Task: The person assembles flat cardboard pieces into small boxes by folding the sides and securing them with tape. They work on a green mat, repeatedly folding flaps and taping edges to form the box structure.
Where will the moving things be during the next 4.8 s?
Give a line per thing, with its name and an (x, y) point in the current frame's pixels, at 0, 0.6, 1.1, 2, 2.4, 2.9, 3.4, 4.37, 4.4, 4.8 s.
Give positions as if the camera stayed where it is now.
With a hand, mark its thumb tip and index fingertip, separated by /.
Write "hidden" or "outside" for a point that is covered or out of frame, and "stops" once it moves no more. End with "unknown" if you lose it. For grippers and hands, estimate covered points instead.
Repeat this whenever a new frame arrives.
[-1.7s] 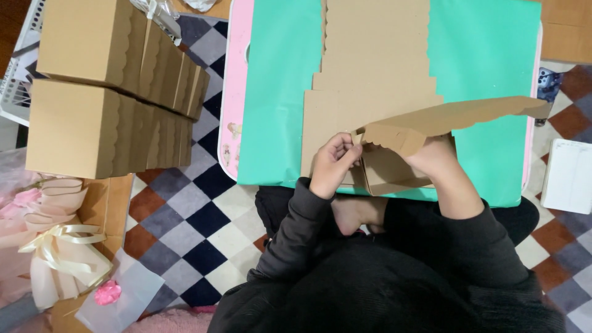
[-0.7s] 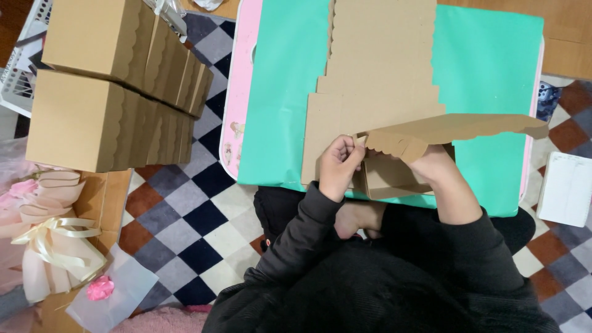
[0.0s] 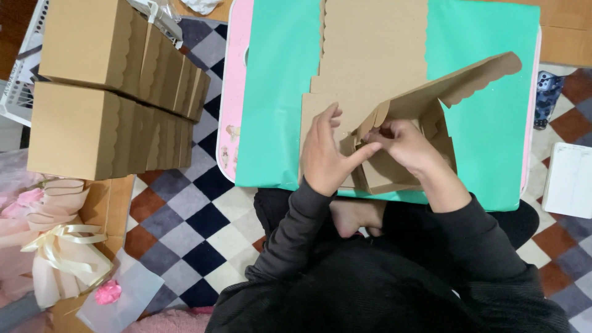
brown cardboard box with scalloped lid: (407, 141) (405, 129) (403, 127) (404, 135) (400, 131) (396, 142) (394, 142) (400, 132) stops
left hand: (377, 147)/(334, 107) (363, 113)/(355, 127) (361, 114)/(350, 124) (348, 136)/(360, 90) (379, 124)/(322, 95) (434, 130)/(432, 127) (435, 144)/(434, 135) (433, 144)/(429, 142) stops
right hand: (364, 135)/(364, 137) (370, 133)/(367, 133) (367, 133)/(365, 133) (462, 140)/(463, 152) (438, 137)/(441, 136) (439, 154)/(437, 157) (437, 147)/(438, 156) (439, 149)/(447, 163) (439, 149)/(447, 163) (434, 150)/(440, 160)

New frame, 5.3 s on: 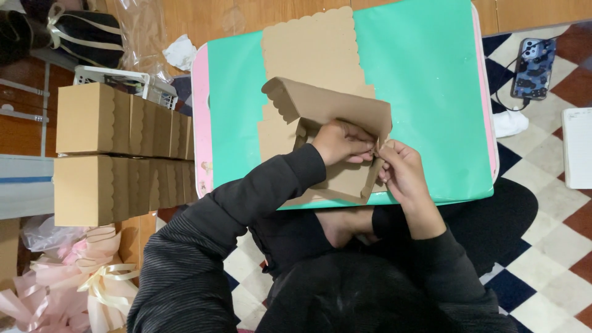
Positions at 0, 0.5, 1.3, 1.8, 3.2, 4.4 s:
brown cardboard box with scalloped lid: (337, 142) (342, 140) (343, 141) (343, 144) (331, 165) (327, 155)
left hand: (373, 147)/(375, 142) (373, 148)/(374, 149) (369, 146)/(372, 147) (367, 152)/(374, 152) (305, 163)/(263, 127) (310, 160)/(287, 136)
right hand: (379, 150)/(383, 157) (376, 155)/(392, 156) (379, 146)/(386, 154) (369, 145)/(409, 135) (341, 136)/(381, 144) (300, 149)/(303, 147)

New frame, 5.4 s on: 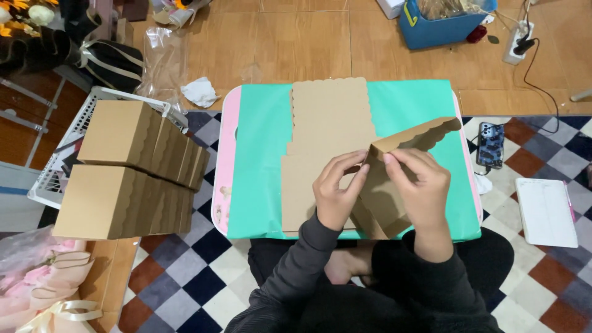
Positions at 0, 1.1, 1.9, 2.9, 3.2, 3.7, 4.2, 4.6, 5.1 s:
left hand: (367, 166)/(364, 152) (366, 173)/(365, 176) (362, 178)/(359, 175) (362, 177)/(360, 175) (374, 182)/(353, 169) (362, 174)/(356, 179) (355, 172)/(357, 181) (365, 177)/(355, 172) (368, 180)/(362, 165)
right hand: (388, 157)/(387, 154) (378, 180)/(377, 174) (367, 180)/(372, 170) (370, 179)/(375, 177) (371, 177)/(371, 177) (364, 174)/(369, 176) (364, 171)/(366, 172) (370, 173)/(368, 169) (362, 173)/(369, 167)

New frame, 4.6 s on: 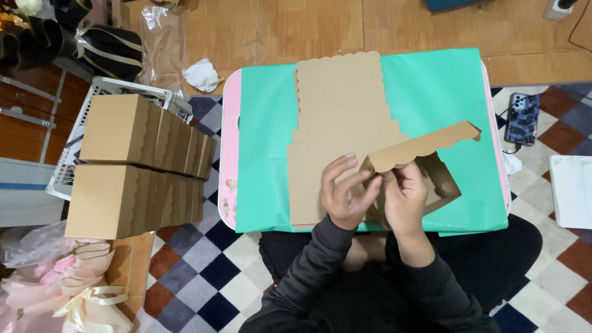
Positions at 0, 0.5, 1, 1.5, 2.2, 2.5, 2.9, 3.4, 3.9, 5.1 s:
brown cardboard box with scalloped lid: (412, 178) (417, 174) (416, 163) (397, 173) (385, 172) (369, 177) (366, 181) (367, 184) (368, 179) (379, 181)
left hand: (379, 175)/(368, 170) (382, 179)/(376, 164) (405, 192)/(380, 157) (380, 218)/(381, 183) (376, 194)/(377, 185) (411, 186)/(407, 180) (396, 193)/(395, 190) (395, 196)/(393, 192) (396, 192)/(399, 189) (415, 197)/(411, 189)
right hand: (385, 167)/(383, 162) (376, 168)/(384, 161) (396, 173)/(396, 174) (374, 210)/(376, 210) (440, 154)/(452, 146) (415, 177)/(426, 179) (421, 191)/(420, 189) (406, 191)/(411, 192) (408, 191)/(415, 200) (423, 205)/(433, 205)

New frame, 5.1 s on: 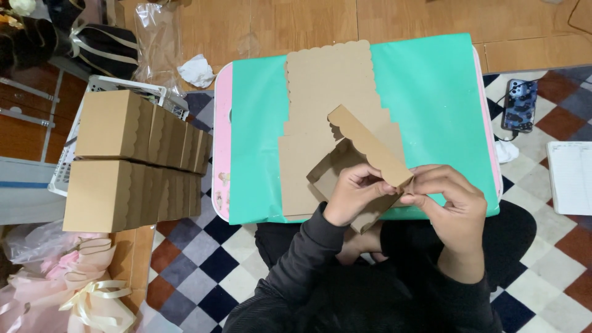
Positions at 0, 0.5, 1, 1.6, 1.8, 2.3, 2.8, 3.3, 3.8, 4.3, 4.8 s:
brown cardboard box with scalloped lid: (359, 171) (373, 166) (386, 171) (386, 162) (389, 167) (399, 175) (390, 183) (388, 180) (393, 180) (392, 187) (387, 178)
left hand: (395, 186)/(391, 178) (414, 174)/(411, 174) (428, 175)/(428, 170) (427, 169)/(430, 156) (442, 181)/(438, 168) (373, 167)/(334, 124) (332, 144)/(345, 119) (341, 149)/(351, 149) (349, 150)/(352, 144) (349, 139)/(360, 139) (349, 145)/(355, 138)
right hand: (400, 193)/(409, 193) (428, 180)/(435, 183) (451, 177)/(450, 188) (443, 175)/(466, 145) (463, 171)/(477, 144) (474, 150)/(460, 132) (478, 157)/(446, 135) (428, 160)/(421, 164) (437, 156)/(430, 157) (428, 140)/(427, 141) (435, 150)/(455, 127)

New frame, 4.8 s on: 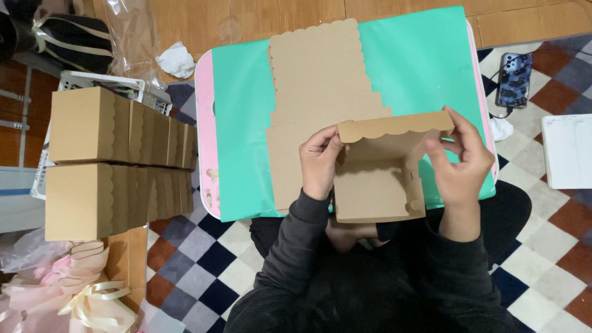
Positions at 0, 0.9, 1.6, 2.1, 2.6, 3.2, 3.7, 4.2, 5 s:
brown cardboard box with scalloped lid: (381, 168) (383, 172) (387, 176) (394, 172) (396, 178) (392, 182) (394, 181) (375, 172) (361, 157)
left hand: (339, 136)/(345, 127) (337, 173)/(352, 157) (361, 215)/(348, 163) (359, 179)/(347, 135) (362, 167)/(352, 129) (355, 161)/(346, 156) (356, 147)/(349, 155) (343, 180)/(354, 148) (361, 199)/(364, 178)
right hand: (430, 136)/(451, 111) (434, 163)/(433, 149) (447, 191)/(435, 173) (454, 160)/(449, 131) (446, 186)/(447, 158) (443, 188)/(448, 164) (440, 208)/(456, 178) (393, 212)/(408, 189) (400, 198)/(411, 167)

